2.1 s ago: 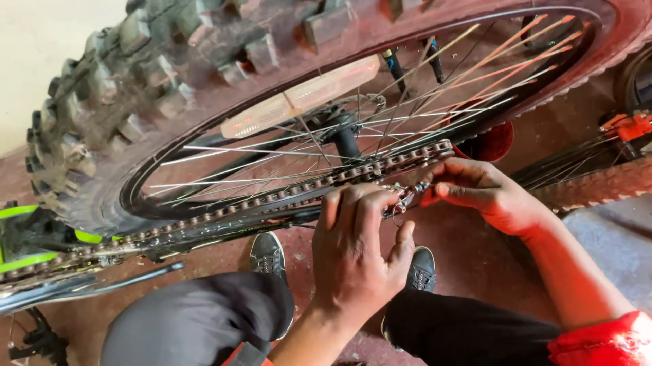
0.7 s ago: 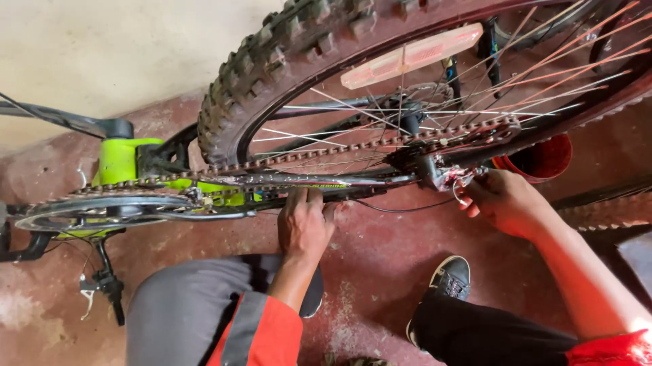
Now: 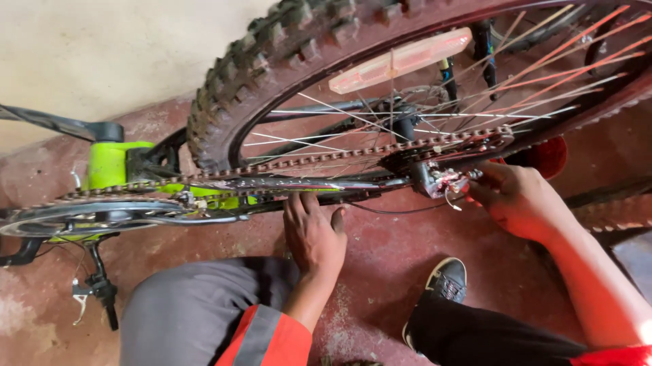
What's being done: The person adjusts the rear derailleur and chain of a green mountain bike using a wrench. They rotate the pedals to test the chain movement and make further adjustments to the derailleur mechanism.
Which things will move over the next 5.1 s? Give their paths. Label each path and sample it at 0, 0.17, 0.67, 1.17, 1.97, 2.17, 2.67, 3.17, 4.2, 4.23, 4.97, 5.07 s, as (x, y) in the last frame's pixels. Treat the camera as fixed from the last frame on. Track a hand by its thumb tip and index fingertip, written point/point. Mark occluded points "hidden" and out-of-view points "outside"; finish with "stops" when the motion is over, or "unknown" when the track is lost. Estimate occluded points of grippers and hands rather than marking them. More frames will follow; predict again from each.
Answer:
green mountain bike: (250, 181) (245, 177) (250, 173) (274, 170) (275, 167) (268, 166) (255, 171) (245, 177) (235, 171) (234, 170) (209, 183) (211, 181)
rear wheel with knobby tire: (402, 107) (402, 107) (402, 107) (402, 107) (402, 107) (402, 107) (402, 107) (402, 107) (402, 107) (402, 107) (530, 60) (405, 10)
rear derailleur: (443, 175) (438, 173) (442, 171) (454, 168) (447, 167) (441, 164) (438, 166) (444, 179) (412, 157) (406, 159) (451, 142) (457, 140)
left hand: (344, 212)/(319, 195) (379, 218)/(350, 204) (440, 200)/(419, 138) (471, 180)/(452, 130) (469, 180)/(440, 120) (478, 189)/(430, 125) (460, 184)/(424, 130) (443, 192)/(414, 171) (386, 179)/(390, 185) (386, 184)/(387, 184) (495, 40)/(515, 7) (574, 77)/(567, 61)
right hand: (475, 189)/(473, 191) (476, 187)/(482, 186) (508, 171)/(499, 160) (480, 177)/(470, 168) (478, 175)/(468, 165) (484, 167)/(474, 141) (504, 143)/(483, 134) (533, 122)/(460, 154) (405, 174)/(414, 118) (405, 175)/(416, 125) (410, 161)/(413, 164) (411, 158)/(413, 161)

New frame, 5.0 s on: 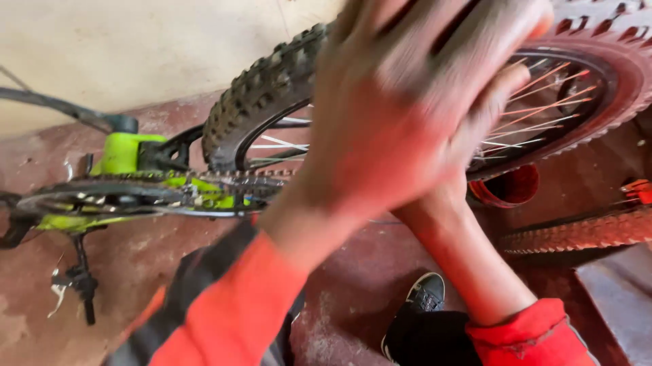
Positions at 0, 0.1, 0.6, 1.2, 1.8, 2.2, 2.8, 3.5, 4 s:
green mountain bike: (219, 183) (221, 180) (223, 183) (218, 179) (214, 173) (196, 181) (211, 177) stops
rear wheel with knobby tire: (499, 112) (413, 67) (413, 67) (410, 128) (407, 130) (394, 136) (400, 130) (402, 126) (404, 123)
rear derailleur: (440, 167) (445, 166) (471, 159) (468, 164) (465, 165) (457, 170) (458, 158) (459, 155) (463, 160)
left hand: (476, 95)/(489, 77) (526, 128)/(522, 117) (377, 175)/(377, 149) (357, 165)/(356, 123) (347, 161)/(340, 141) (351, 188)/(353, 124) (350, 134)/(361, 115) (356, 186)/(347, 143) (360, 182)/(369, 116)
right hand: (403, 181)/(405, 184) (404, 178)/(406, 181) (411, 170)/(408, 177) (404, 180)/(396, 172) (397, 175)/(398, 174) (393, 186)/(392, 187) (393, 168)/(399, 173) (394, 168)/(400, 165) (396, 169)/(401, 166)

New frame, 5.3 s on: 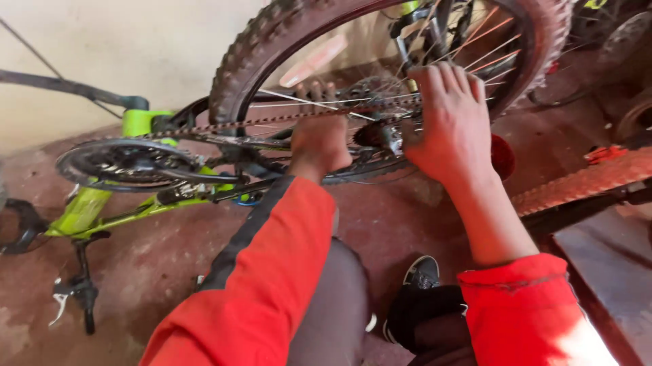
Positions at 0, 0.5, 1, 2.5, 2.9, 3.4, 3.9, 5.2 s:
green mountain bike: (214, 163) (230, 145) (238, 150) (180, 154) stops
black crankset: (127, 165) (127, 165) (127, 165) (127, 165) (127, 165) (123, 157) (125, 159) (45, 184)
rear derailleur: (395, 134) (418, 132) (413, 147) (395, 138) stops
left hand: (335, 150)/(330, 146) (387, 175)/(387, 136) (390, 164)/(381, 129) (305, 192)/(301, 177) (184, 177)/(212, 175) (222, 171)/(257, 169) (180, 155)/(211, 158) (210, 182)/(204, 130)
right hand: (409, 122)/(412, 76) (454, 109)/(451, 88) (467, 103)/(452, 90) (403, 154)/(401, 141) (315, 195)/(314, 184) (263, 179)/(269, 167) (217, 183)/(221, 178) (244, 150)/(248, 139)

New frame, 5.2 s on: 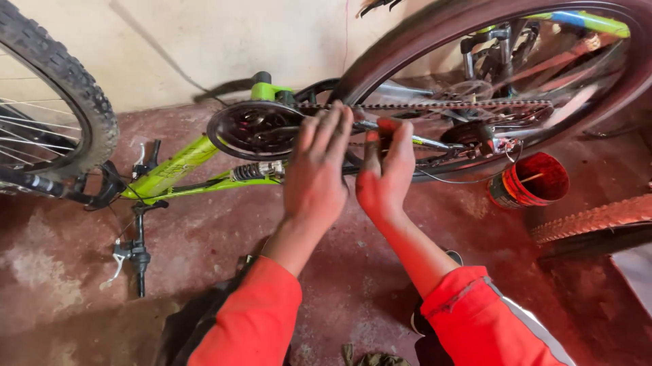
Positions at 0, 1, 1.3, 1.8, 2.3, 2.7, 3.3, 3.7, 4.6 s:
left hand: (329, 159)/(349, 108) (247, 138)/(252, 148) (262, 127)/(211, 117) (318, 174)/(312, 168) (361, 156)/(362, 147) (374, 132)/(379, 123) (355, 79)/(354, 64) (360, 82)/(357, 68) (362, 84)/(363, 72)
right hand: (374, 132)/(380, 122) (355, 151)/(357, 145) (358, 147)/(360, 148) (366, 137)/(373, 128) (391, 136)/(394, 131) (432, 130)/(435, 125) (453, 116)/(457, 115) (457, 114)/(458, 113) (449, 117)/(451, 111)

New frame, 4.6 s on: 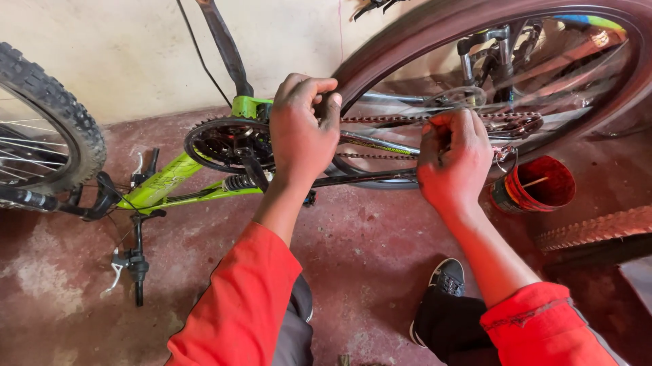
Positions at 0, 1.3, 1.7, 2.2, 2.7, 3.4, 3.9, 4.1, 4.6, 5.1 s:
green mountain bike: (257, 142) (257, 142) (287, 132) (287, 138) (260, 140) (262, 147) stops
rear wheel with knobby tire: (474, 97) (472, 103) (476, 108) (476, 112) (474, 114) (460, 116) (460, 116) (460, 116) (458, 115) (456, 121)
left hand: (336, 98)/(336, 86) (398, 87)/(368, 37) (443, 62)/(432, 4) (441, 74)/(404, 33) (383, 56)/(368, 97) (373, 62)/(343, 120) (372, 66)/(339, 123) (371, 65)/(338, 120) (368, 64)/(348, 116) (374, 66)/(356, 102)
right hand: (431, 130)/(431, 125) outside outside (534, 37)/outside (509, 34)/outside (467, 56)/outside (467, 61)/(488, 7) (466, 63)/(488, 4) (464, 55)/(497, 21) (478, 59)/(509, 20)

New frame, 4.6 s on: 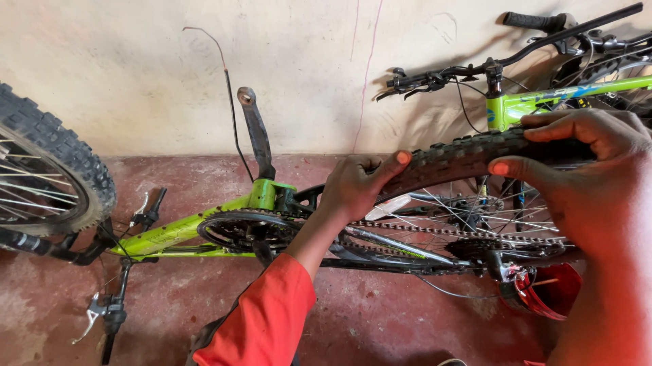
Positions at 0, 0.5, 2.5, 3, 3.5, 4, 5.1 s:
green mountain bike: (285, 213) (285, 217) (262, 222) (280, 207) (265, 214) (263, 216) (292, 228)
rear wheel with knobby tire: (479, 203) (476, 209) (403, 233) (430, 208) (422, 220) (420, 229) (444, 225)
left hand: (404, 160)/(375, 197) (410, 165)/(383, 184) (380, 203)/(372, 198) (383, 203)/(377, 200) (382, 206)/(374, 202) (380, 207)/(374, 205) (387, 163)/(377, 158)

